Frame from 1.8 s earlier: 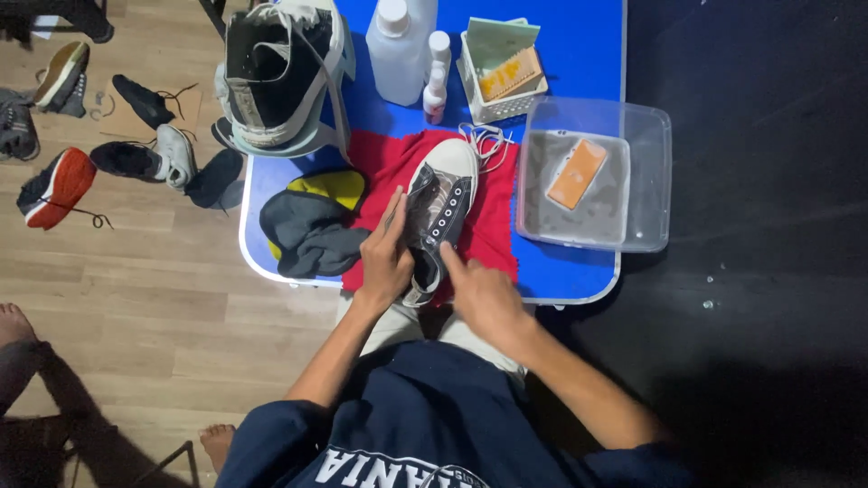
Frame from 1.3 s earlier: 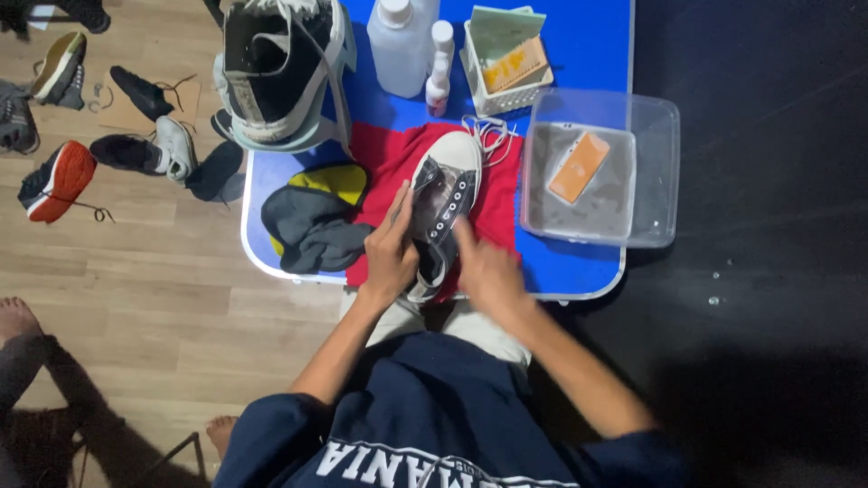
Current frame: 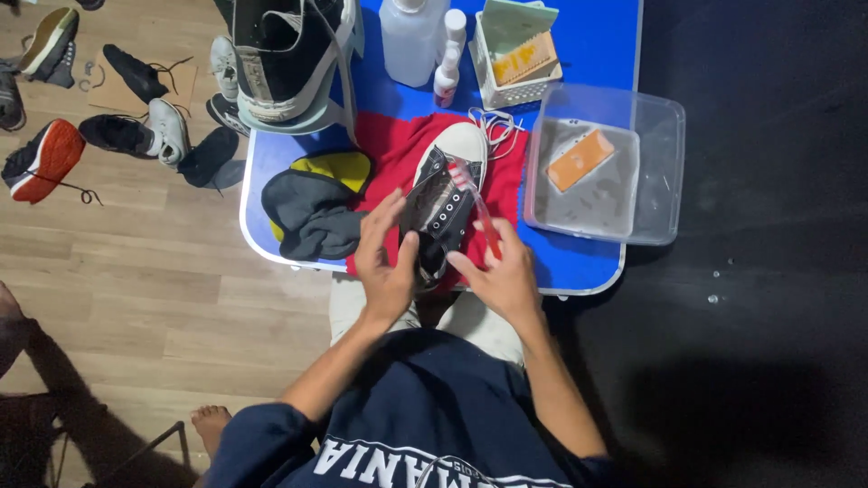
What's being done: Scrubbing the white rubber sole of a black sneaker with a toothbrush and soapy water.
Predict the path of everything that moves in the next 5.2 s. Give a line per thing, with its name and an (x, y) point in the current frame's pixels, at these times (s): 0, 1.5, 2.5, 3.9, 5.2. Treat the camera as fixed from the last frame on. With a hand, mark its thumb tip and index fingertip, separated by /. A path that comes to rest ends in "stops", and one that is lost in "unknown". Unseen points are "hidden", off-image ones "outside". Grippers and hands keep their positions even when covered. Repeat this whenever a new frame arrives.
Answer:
black canvas sneaker with white toe cap: (443, 203) (448, 196) (451, 196) (452, 203) (460, 217)
red and clear toothbrush: (480, 210) (508, 218) (506, 213) (480, 202) (484, 229)
left hand: (412, 231)/(403, 199) (443, 191)/(437, 216) (450, 196)/(446, 192) (426, 183)/(449, 180) (431, 164)/(457, 175)
right hand: (450, 256)/(476, 225) (474, 245)/(490, 229) (479, 248)/(497, 217) (498, 241)/(487, 204) (489, 254)/(491, 228)

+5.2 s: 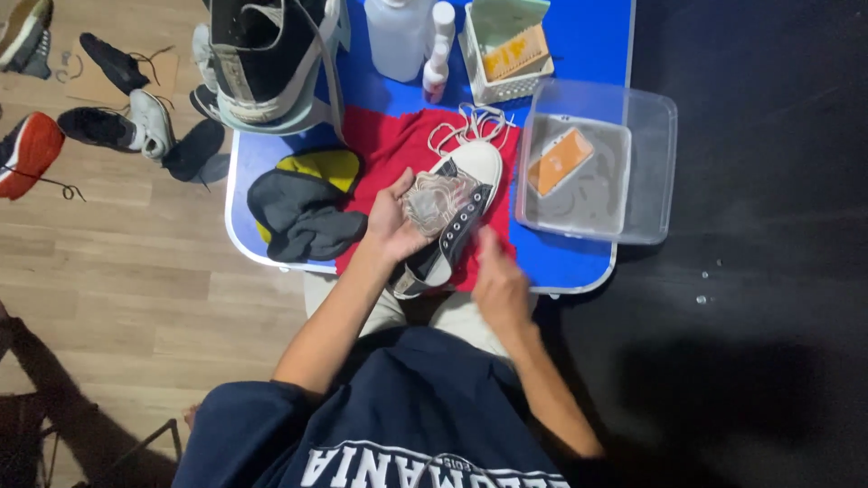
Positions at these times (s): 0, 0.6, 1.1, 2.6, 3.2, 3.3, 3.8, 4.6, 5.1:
red and clear toothbrush: (473, 228) (480, 220) (448, 257) (440, 252) (466, 237) (458, 250) (458, 243) (487, 221) (448, 251)
left hand: (419, 163)/(445, 174) (420, 160)/(444, 175) (416, 165)/(440, 177) (402, 165)/(435, 183) (406, 159)/(448, 176) (401, 155)/(443, 177) stops
right hand: (478, 253)/(480, 227) (490, 251)/(492, 225) (460, 281)/(457, 255) (457, 288)/(449, 257) (478, 278)/(473, 243) (475, 280)/(466, 250) (469, 282)/(465, 253) (500, 254)/(496, 221) (466, 283)/(456, 250)

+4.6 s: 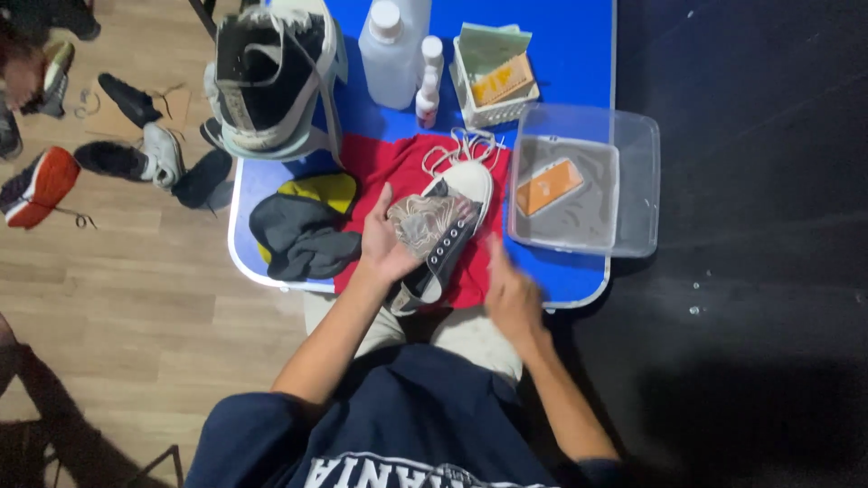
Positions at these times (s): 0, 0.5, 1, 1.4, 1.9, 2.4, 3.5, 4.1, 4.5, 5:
black canvas sneaker with white toe cap: (442, 235) (442, 231) (443, 233) (441, 234) (445, 229) (440, 227) (440, 232) (422, 217) stops
red and clear toothbrush: (480, 235) (443, 265) (474, 227) (444, 255) (487, 218) (438, 259) (564, 186) (550, 174) (587, 191) (583, 264)
left hand: (396, 177)/(441, 193) (391, 175)/(438, 193) (393, 178)/(435, 195) (394, 180)/(447, 194) (405, 198)/(443, 194) (405, 186)/(436, 197) (402, 208)/(433, 202) (378, 198)/(410, 186) stops
right hand: (494, 267)/(489, 235) (461, 296)/(451, 264) (482, 260)/(480, 229) (455, 289)/(449, 254) (498, 258)/(493, 224) (463, 295)/(450, 262) (580, 226)/(575, 192) (555, 192)/(553, 182) (597, 222)/(609, 187) (586, 301)/(593, 275)

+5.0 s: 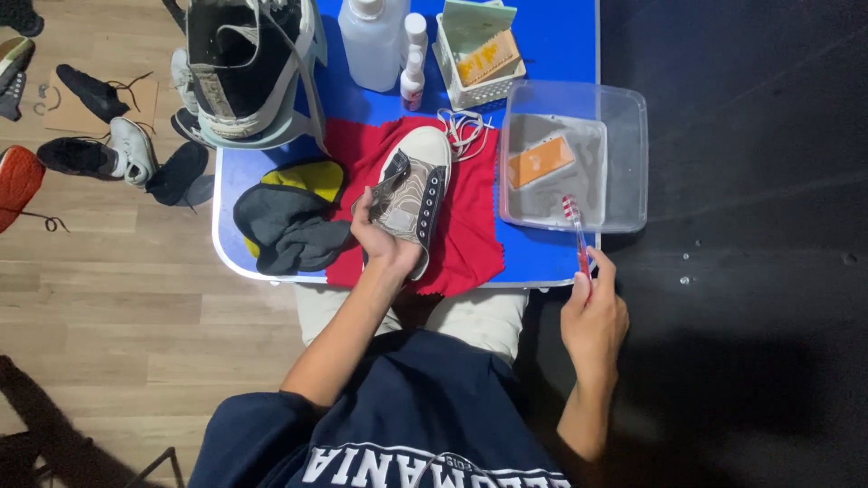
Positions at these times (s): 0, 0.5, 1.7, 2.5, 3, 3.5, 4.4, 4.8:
red and clear toothbrush: (580, 241) (581, 250) (436, 202) (412, 238) (431, 198) (411, 243) (419, 237) (413, 248)
right hand: (585, 278)/(590, 252) (582, 281)/(587, 258) (452, 227)/(439, 209) (428, 262)/(413, 242) (447, 223)/(434, 204) (431, 271)/(418, 247) (438, 261)/(429, 235) (433, 279)/(422, 251)

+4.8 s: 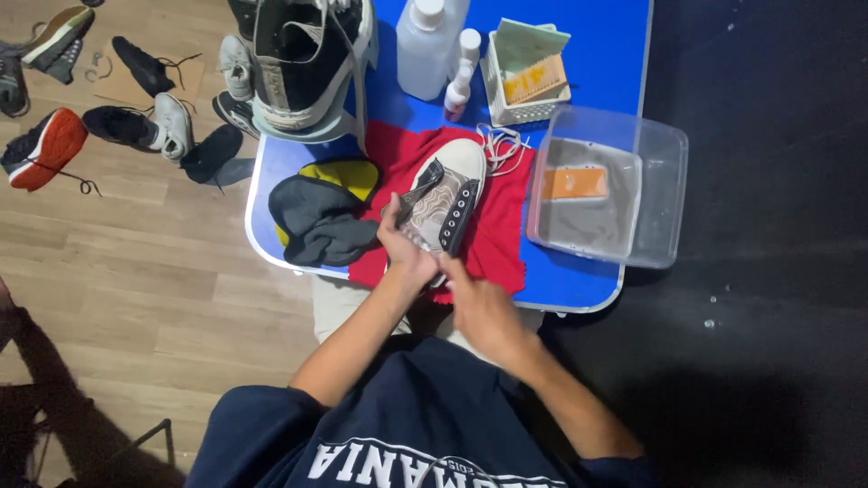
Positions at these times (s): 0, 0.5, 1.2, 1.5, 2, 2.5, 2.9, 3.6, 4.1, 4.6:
red and clear toothbrush: (437, 256) (473, 210) (469, 209) (476, 209) (445, 231) (467, 223) (482, 224) (469, 223) (463, 208) (470, 218)
left hand: (395, 194)/(432, 190) (398, 192)/(430, 183) (399, 190)/(431, 176) (400, 191)/(430, 179) (408, 192)/(434, 181) (414, 193)/(436, 180) (413, 192)/(435, 180) (414, 195)/(435, 182) (424, 198)/(447, 192) (433, 186)/(439, 188)
right hand: (453, 289)/(445, 260) (482, 238)/(479, 212) (478, 242)/(477, 216) (486, 238)/(482, 211) (458, 261)/(451, 236) (478, 248)/(475, 230) (488, 253)/(492, 233) (476, 245)/(479, 233) (440, 248)/(457, 233) (470, 247)/(469, 242)

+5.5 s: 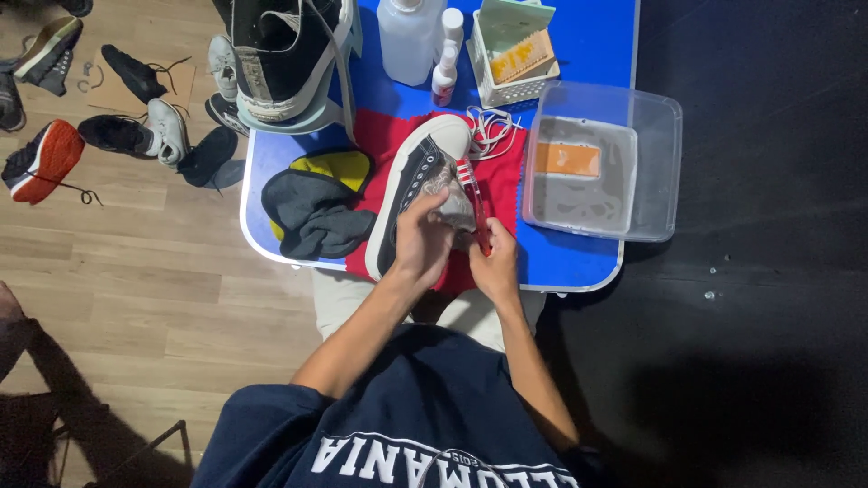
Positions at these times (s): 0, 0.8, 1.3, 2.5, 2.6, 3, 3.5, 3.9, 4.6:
black canvas sneaker with white toe cap: (420, 197) (423, 205) (423, 210) (435, 203) (431, 202) (447, 189) stops
red and clear toothbrush: (477, 207) (490, 208) (497, 197) (393, 121) (412, 124) (603, 160) (591, 159) (592, 162) (610, 224)
left hand: (447, 185)/(457, 188) (450, 148)/(452, 85) (428, 140)/(417, 141) (407, 246)/(408, 235) (400, 246)/(399, 241) (380, 245)/(376, 260) (378, 260)/(376, 274) (377, 257)/(372, 270) (428, 208)/(451, 209)
right hand: (470, 238)/(469, 230) (465, 234)/(476, 234) (467, 233)/(480, 231) (441, 150)/(436, 137) (442, 154)/(447, 139) (628, 183)/(616, 178) (602, 174)/(604, 183) (602, 176)/(605, 184) (616, 257)/(613, 241)

